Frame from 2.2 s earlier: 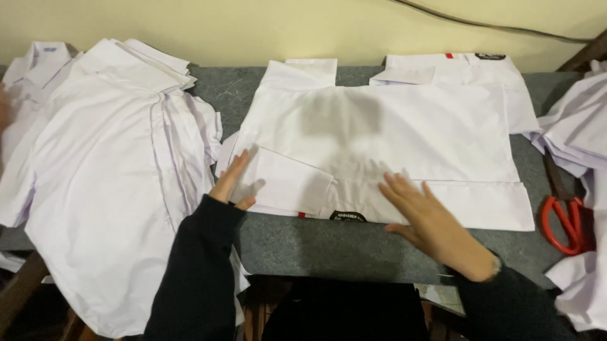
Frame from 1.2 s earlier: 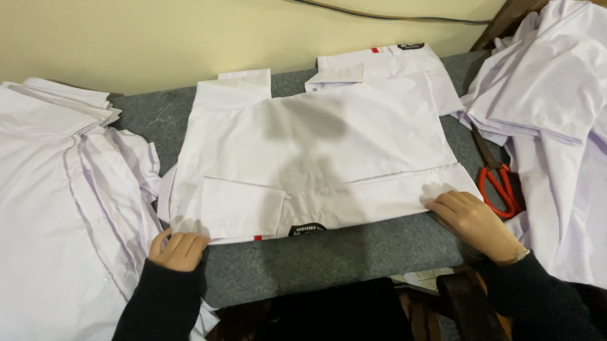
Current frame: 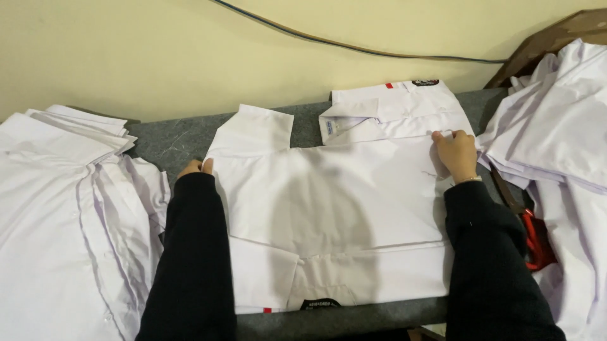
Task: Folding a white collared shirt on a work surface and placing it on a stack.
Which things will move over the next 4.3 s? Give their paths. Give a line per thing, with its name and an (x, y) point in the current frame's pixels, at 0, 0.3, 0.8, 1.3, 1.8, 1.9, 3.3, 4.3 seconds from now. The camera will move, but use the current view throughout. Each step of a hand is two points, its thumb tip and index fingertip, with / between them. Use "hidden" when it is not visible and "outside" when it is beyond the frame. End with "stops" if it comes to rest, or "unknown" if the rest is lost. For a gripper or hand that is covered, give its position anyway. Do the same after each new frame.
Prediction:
left hand: (209, 158)/(202, 167) (203, 162)/(197, 172) (206, 166)/(198, 174) (207, 166)/(198, 173) (214, 167)/(216, 163) (233, 176)/(234, 175) (204, 167)/(201, 172) (192, 175)/(191, 176)
right hand: (436, 131)/(453, 136) (440, 130)/(457, 137) (448, 134)/(456, 147) (450, 133)/(456, 146) (448, 134)/(456, 147) (447, 136)/(455, 148) (448, 135)/(456, 143) (463, 154)/(465, 159)

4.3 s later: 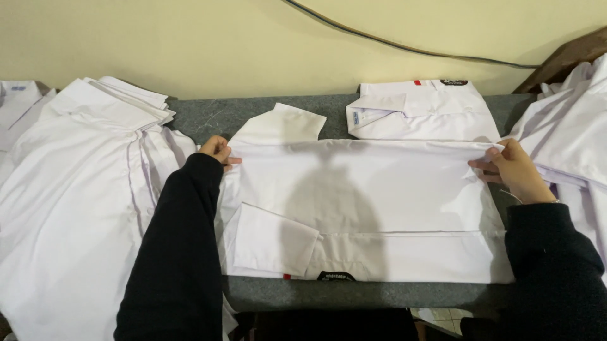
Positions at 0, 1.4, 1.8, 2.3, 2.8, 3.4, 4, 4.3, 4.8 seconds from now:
white collared shirt: (360, 204) (360, 225) stops
left hand: (229, 147)/(228, 148) (223, 202)/(220, 201) (220, 205)/(217, 203) (220, 216)/(216, 215) (219, 216)/(217, 216) (218, 218)/(215, 220) (219, 226)/(218, 224) (219, 224)/(220, 219) (226, 179)/(222, 179)
right hand: (491, 146)/(492, 151) (507, 222)/(500, 213) (507, 217)/(505, 215) (508, 237)/(500, 228) (509, 242)/(504, 232) (507, 244)/(499, 234) (505, 219)/(503, 219) (512, 230)/(500, 217) (476, 178)/(474, 181)

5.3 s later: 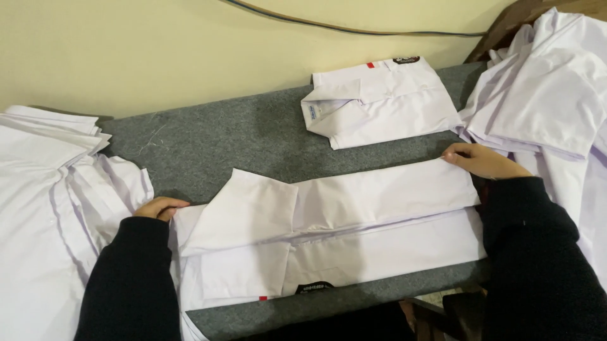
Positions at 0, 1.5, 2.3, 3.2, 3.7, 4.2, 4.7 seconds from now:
left hand: (172, 210)/(185, 204) (177, 226)/(186, 208) (171, 213)/(182, 207) (206, 249)/(197, 223) (188, 314)/(193, 296) (168, 214)/(163, 216) (177, 207)/(161, 202)
right hand: (444, 155)/(442, 161) (453, 157)/(457, 155) (450, 159)/(455, 159) (444, 157)/(451, 159) (445, 158)/(449, 154) (442, 166)/(439, 152) (440, 158)/(441, 156)

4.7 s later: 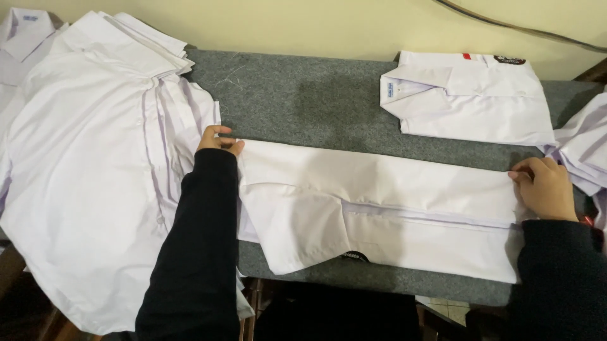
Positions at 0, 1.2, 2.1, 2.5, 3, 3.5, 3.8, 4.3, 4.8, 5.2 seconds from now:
left hand: (241, 144)/(229, 134) (243, 143)/(239, 139) (243, 165)/(236, 161) (319, 167)/(317, 153) (317, 180)/(309, 149) stops
right hand: (514, 172)/(516, 170) (471, 186)/(489, 160) (470, 182)/(487, 157) (340, 181)/(345, 145) (346, 188)/(350, 159) (400, 185)/(413, 160) (443, 186)/(459, 166) (507, 174)/(509, 170) (523, 164)/(524, 171) (521, 169)/(526, 171)

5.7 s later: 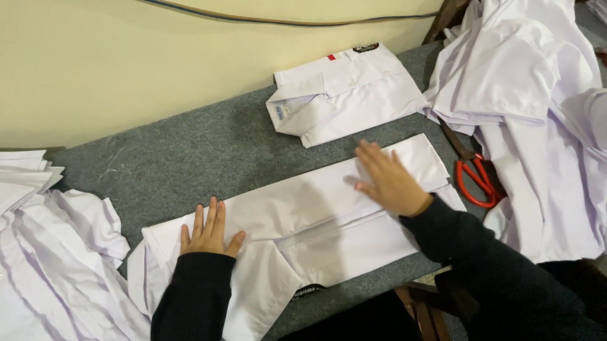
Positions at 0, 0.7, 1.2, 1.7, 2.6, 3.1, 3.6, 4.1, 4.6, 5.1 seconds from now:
white collared shirt: (299, 232) (299, 232) (299, 232) (299, 232) (299, 232) (299, 232) (299, 232) (309, 220) stops
left hand: (241, 233)/(221, 205) (242, 232)/(220, 203) (241, 233)/(219, 205) (244, 234)/(223, 206) (202, 238)/(171, 223) (151, 233)/(118, 220) (151, 321)/(151, 324) (166, 304)/(169, 317) (163, 306)/(169, 315) (172, 311)/(174, 318)
right hand: (352, 188)/(355, 152) (383, 168)/(393, 142) (386, 158)/(402, 135) (396, 169)/(404, 148) (401, 167)/(410, 144) (402, 169)/(410, 145) (239, 196)/(235, 184) (156, 229)/(154, 226) (150, 222)/(152, 220) (150, 219)/(162, 216)

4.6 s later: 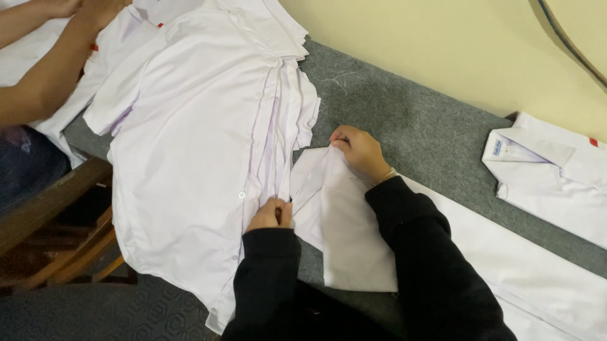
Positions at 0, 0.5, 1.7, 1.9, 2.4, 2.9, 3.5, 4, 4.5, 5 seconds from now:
white collared shirt: (451, 251) (450, 249) (447, 268) (438, 261) (435, 260) (438, 260) (444, 266) (446, 270) (439, 267) (434, 265)
left hand: (291, 203)/(286, 212) (291, 212)/(286, 217) (322, 140)/(315, 143) (324, 141)/(314, 140) (334, 158)/(320, 143) (336, 155)/(328, 139) (334, 152)/(323, 134) (337, 147)/(322, 127) (338, 145)/(323, 134) (332, 146)/(323, 139)
right hand: (332, 141)/(333, 140) (331, 138)/(337, 143) outside outside outside outside outside outside outside outside

